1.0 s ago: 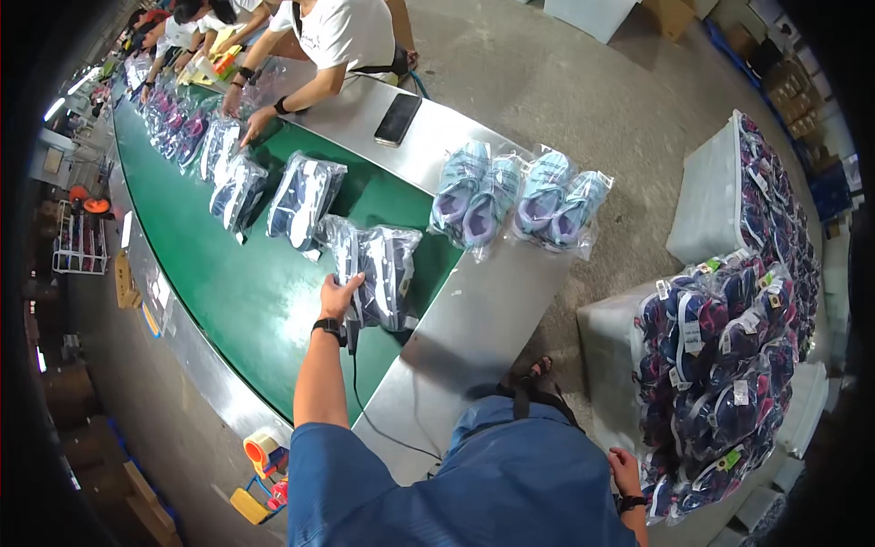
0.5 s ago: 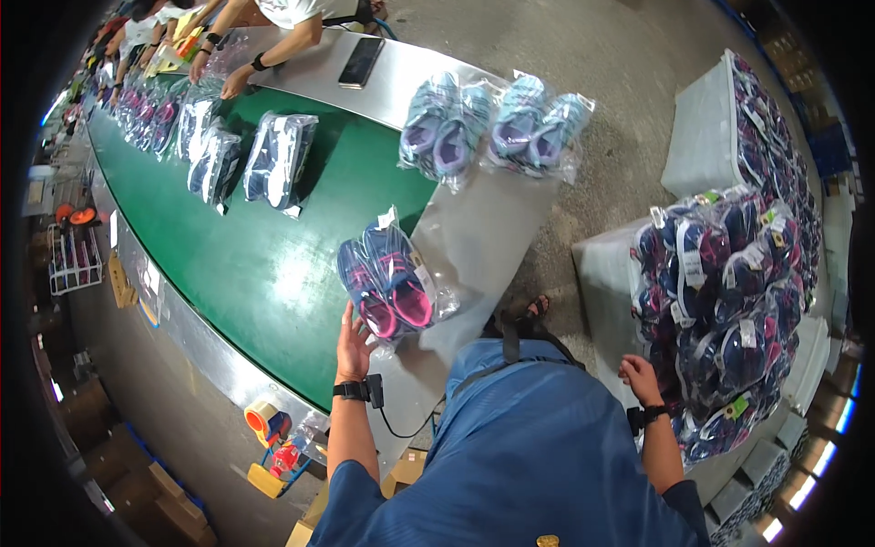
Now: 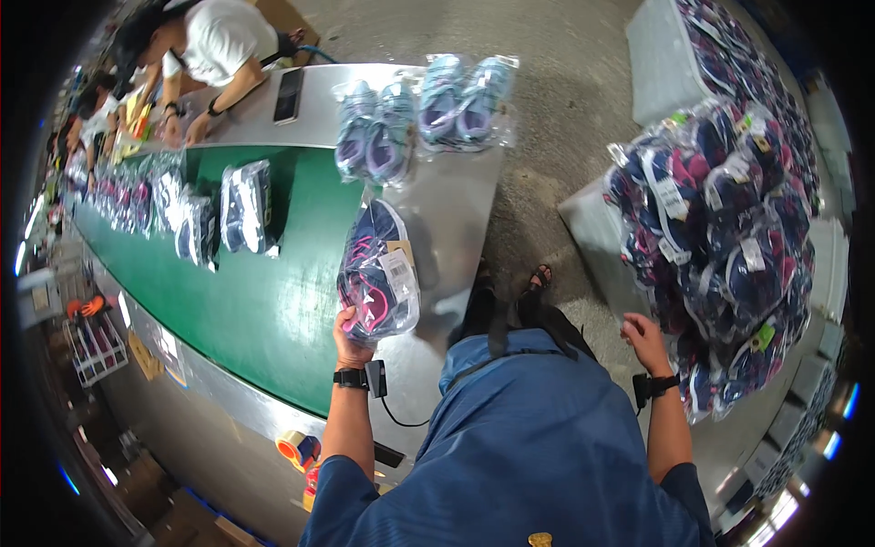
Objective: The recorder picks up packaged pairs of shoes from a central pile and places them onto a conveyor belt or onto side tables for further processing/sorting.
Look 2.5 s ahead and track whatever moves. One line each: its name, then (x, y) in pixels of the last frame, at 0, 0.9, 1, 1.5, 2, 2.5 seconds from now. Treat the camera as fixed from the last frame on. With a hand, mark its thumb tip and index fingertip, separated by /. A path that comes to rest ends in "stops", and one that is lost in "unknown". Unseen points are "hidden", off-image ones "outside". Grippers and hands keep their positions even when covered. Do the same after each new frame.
bagged pair of navy and pink shoes: (379, 272) (683, 373) (695, 371) (767, 321) (765, 315) hidden
left hand: (351, 307)/(361, 298) (709, 342)/(711, 310) (730, 318)/(728, 289) (651, 282)/(640, 267) (496, 319)/(488, 307) (357, 381)/(349, 378)
right hand: (626, 325)/(624, 318) (726, 368)/(716, 355) (734, 378)/(727, 366) (759, 363)/(750, 350) (708, 354)/(694, 349) (643, 318)/(638, 322)

